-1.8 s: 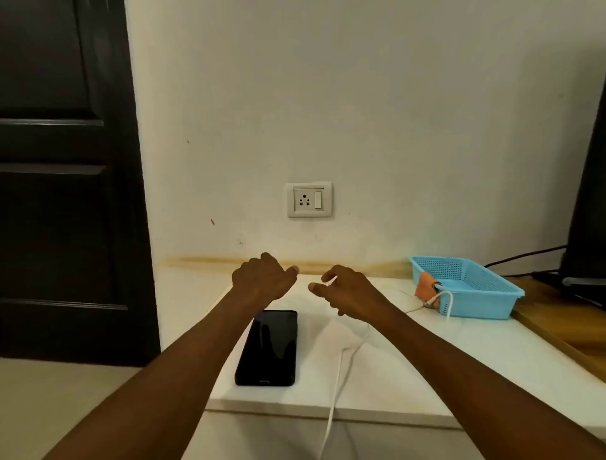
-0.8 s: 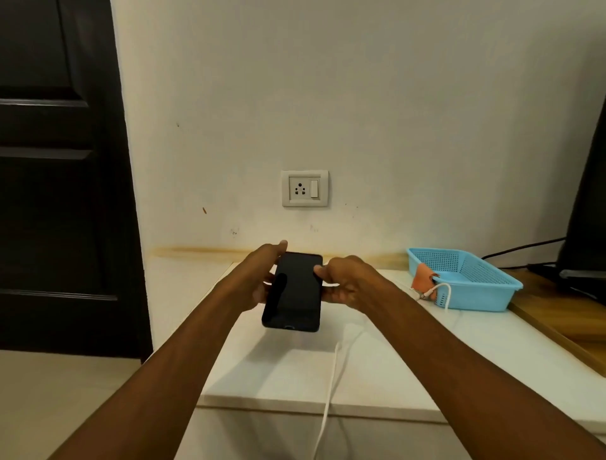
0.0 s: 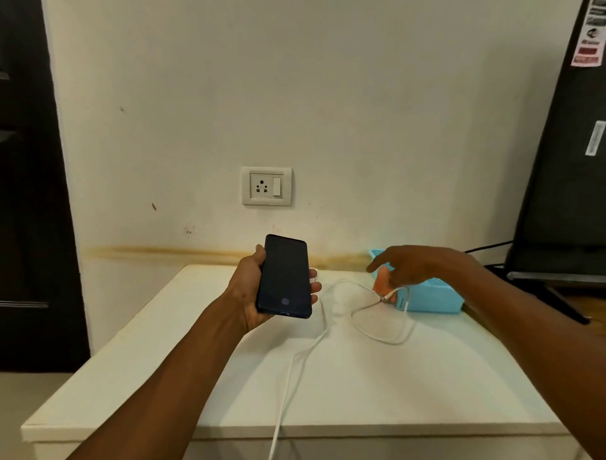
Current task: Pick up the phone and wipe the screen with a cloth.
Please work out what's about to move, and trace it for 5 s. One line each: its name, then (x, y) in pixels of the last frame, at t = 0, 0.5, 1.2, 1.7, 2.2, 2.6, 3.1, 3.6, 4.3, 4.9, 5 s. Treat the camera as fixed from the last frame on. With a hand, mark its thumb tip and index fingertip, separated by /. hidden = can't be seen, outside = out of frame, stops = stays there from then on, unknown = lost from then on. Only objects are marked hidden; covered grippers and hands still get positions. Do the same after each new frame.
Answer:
black smartphone: (285, 276) (286, 278) (297, 282) (287, 299) (287, 283) (286, 283) (283, 276) (279, 276) (288, 272) (292, 248) (291, 268)
orange cloth: (383, 283) (385, 286) (360, 236) (291, 242) (294, 234) (295, 226) (291, 238) (295, 226) (295, 237) (293, 266) (298, 264)
left hand: (263, 248)/(310, 267) (265, 250)/(307, 268) (274, 252)/(318, 270) (274, 254)/(310, 270) (275, 245)/(307, 253) (278, 247)/(309, 249) (270, 247)/(304, 253) (269, 242)/(301, 244) (272, 242)/(306, 249) (264, 246)/(299, 259) (270, 242)/(304, 253)
right hand: (390, 285)/(369, 273) (388, 285)/(391, 278) (372, 218)/(368, 218) (289, 261)/(290, 244) (287, 267)/(292, 230) (285, 251)/(295, 219) (278, 282)/(284, 241) (277, 259)/(291, 223) (290, 280)/(304, 236) (280, 322)/(285, 268) (288, 317)/(295, 264)

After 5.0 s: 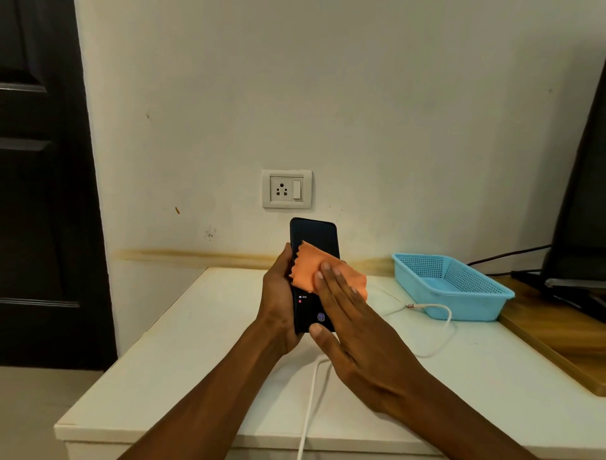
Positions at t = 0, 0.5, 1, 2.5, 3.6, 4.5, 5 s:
black smartphone: (313, 273) (315, 250) (313, 277) (312, 273) (311, 274) (313, 296) (312, 268)
orange cloth: (324, 269) (311, 266) (326, 269) (323, 311) (326, 306) (321, 235) (321, 294)
left hand: (292, 247)/(327, 258) (291, 270)/(314, 263) (292, 247)/(330, 255) (283, 249)/(331, 259) (283, 251)/(330, 262) (292, 252)/(327, 259) (286, 251)/(320, 268)
right hand: (312, 324)/(318, 270) (285, 325)/(296, 267) (317, 331)/(328, 273) (312, 385)/(303, 317) (329, 380)/(325, 312) (303, 270)/(310, 225) (307, 360)/(305, 295)

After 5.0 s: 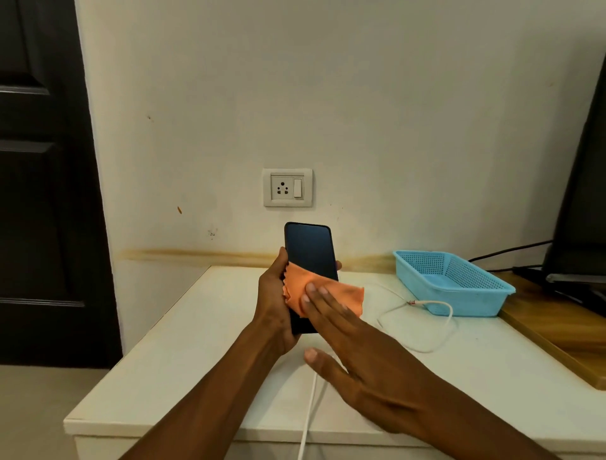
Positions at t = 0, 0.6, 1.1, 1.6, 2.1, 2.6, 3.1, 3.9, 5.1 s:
black smartphone: (312, 265) (313, 272) (304, 283) (314, 283) (307, 278) (305, 267) (306, 267) (311, 251) (310, 280)
orange cloth: (320, 289) (315, 307) (311, 242) (317, 227) (316, 242) (327, 292) (314, 299) (313, 270) (322, 236)
left hand: (286, 248)/(320, 264) (287, 247)/(331, 260) (292, 248)/(322, 255) (295, 249)/(325, 251) (286, 252)/(320, 259) (278, 252)/(310, 256) (279, 248)/(316, 256) (284, 257)/(315, 270) (292, 250)/(327, 257)
right hand: (307, 354)/(304, 291) (290, 383)/(302, 308) (291, 284)/(296, 240) (308, 253)/(320, 217) (313, 288)/(323, 241) (321, 357)/(323, 294) (292, 377)/(307, 302) (278, 332)/(294, 268) (312, 280)/(323, 234)

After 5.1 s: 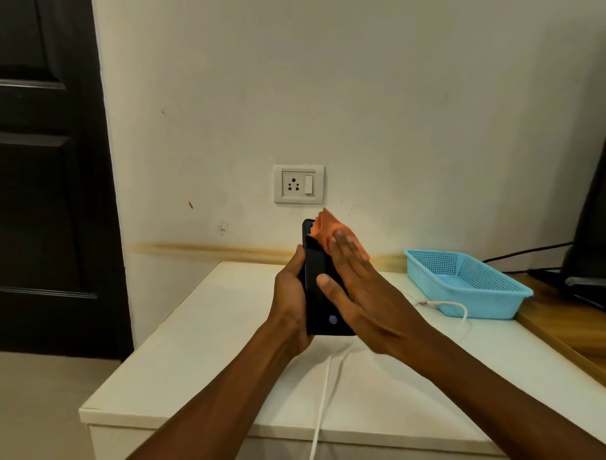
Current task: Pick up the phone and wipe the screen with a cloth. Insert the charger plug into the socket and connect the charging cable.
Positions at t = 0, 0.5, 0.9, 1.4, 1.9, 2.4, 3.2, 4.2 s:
black smartphone: (320, 277) (313, 305) (311, 254) (310, 263) (306, 265) (276, 288) (250, 325) (252, 336)
orange cloth: (333, 232) (312, 229) (318, 275) (328, 299) (322, 300) (328, 290) (395, 312) (369, 350)
left hand: (303, 246)/(337, 253) (295, 248)/(323, 243) (284, 249)/(317, 263) (281, 246)/(320, 250) (276, 248)/(305, 257) (251, 257)/(266, 269) (233, 285)/(232, 300) (259, 292)/(233, 309)
right hand: (323, 276)/(335, 231) (295, 264)/(300, 225) (300, 331)/(295, 276) (318, 368)/(317, 299) (307, 334)/(303, 294) (345, 293)/(332, 281) (393, 291)/(393, 277) (379, 341)/(374, 339)

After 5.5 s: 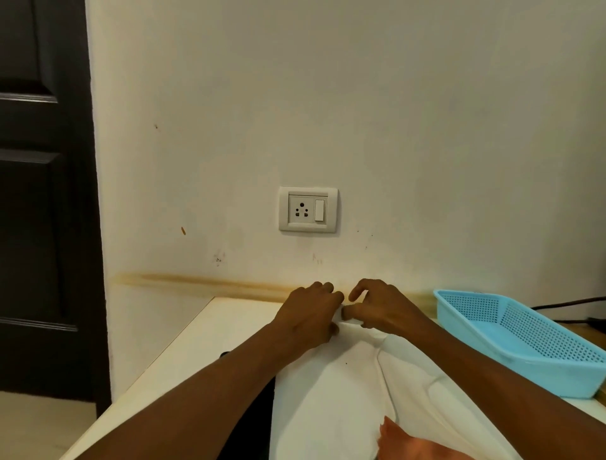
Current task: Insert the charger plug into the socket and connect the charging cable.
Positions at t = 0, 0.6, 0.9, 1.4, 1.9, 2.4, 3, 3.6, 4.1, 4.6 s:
white charger plug: (342, 312) (307, 241) (303, 229) (304, 231) (307, 223) stops
white charging cable: (381, 365) (381, 365) (381, 365) (381, 365) (381, 365) (381, 365) (381, 365) (320, 383) (382, 328) (351, 373)
left hand: (338, 320)/(338, 299) (299, 249)/(303, 234) (292, 239)/(296, 219) (297, 243)/(299, 221) (296, 230)/(300, 215) (296, 232)/(297, 206) (285, 278)/(291, 264) (287, 297)/(296, 282) (302, 277)/(306, 259) (325, 261)/(321, 242)
right hand: (339, 315)/(349, 300) (310, 254)/(313, 230) (309, 242)/(314, 221) (312, 243)/(316, 223) (316, 230)/(316, 213) (320, 241)/(322, 215) outside/(346, 424) (329, 458)/(326, 440) (368, 268)/(373, 264) (306, 283)/(304, 264)

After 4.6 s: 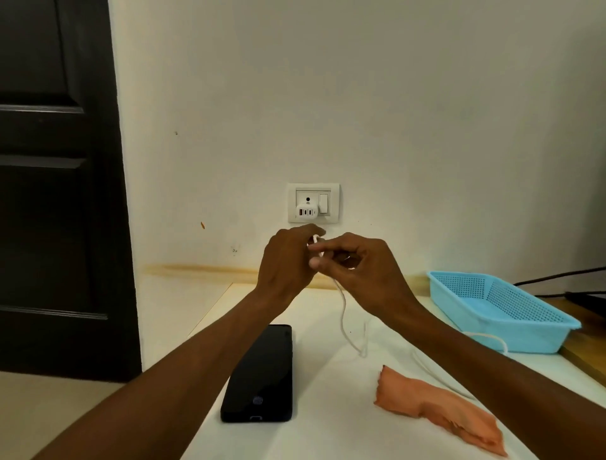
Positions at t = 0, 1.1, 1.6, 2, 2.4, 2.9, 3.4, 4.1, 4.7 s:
white charging cable: (353, 343) (340, 335) (341, 335) (341, 334) (346, 332) (353, 332) stops
left hand: (327, 244)/(324, 229) (310, 232)/(311, 223) (308, 232)/(310, 222) (311, 231)/(313, 219) (312, 225)/(312, 221) (310, 228)/(310, 220) (318, 219)/(318, 217) (296, 237)/(292, 223) (304, 333)/(250, 342)
right hand: (313, 260)/(310, 245) (318, 226)/(320, 218) (317, 225)/(319, 218) (319, 222)/(317, 213) (315, 224)/(317, 214) (315, 225)/(316, 216) (323, 219)/(321, 213) (374, 260)/(376, 260) (465, 336)/(460, 318)

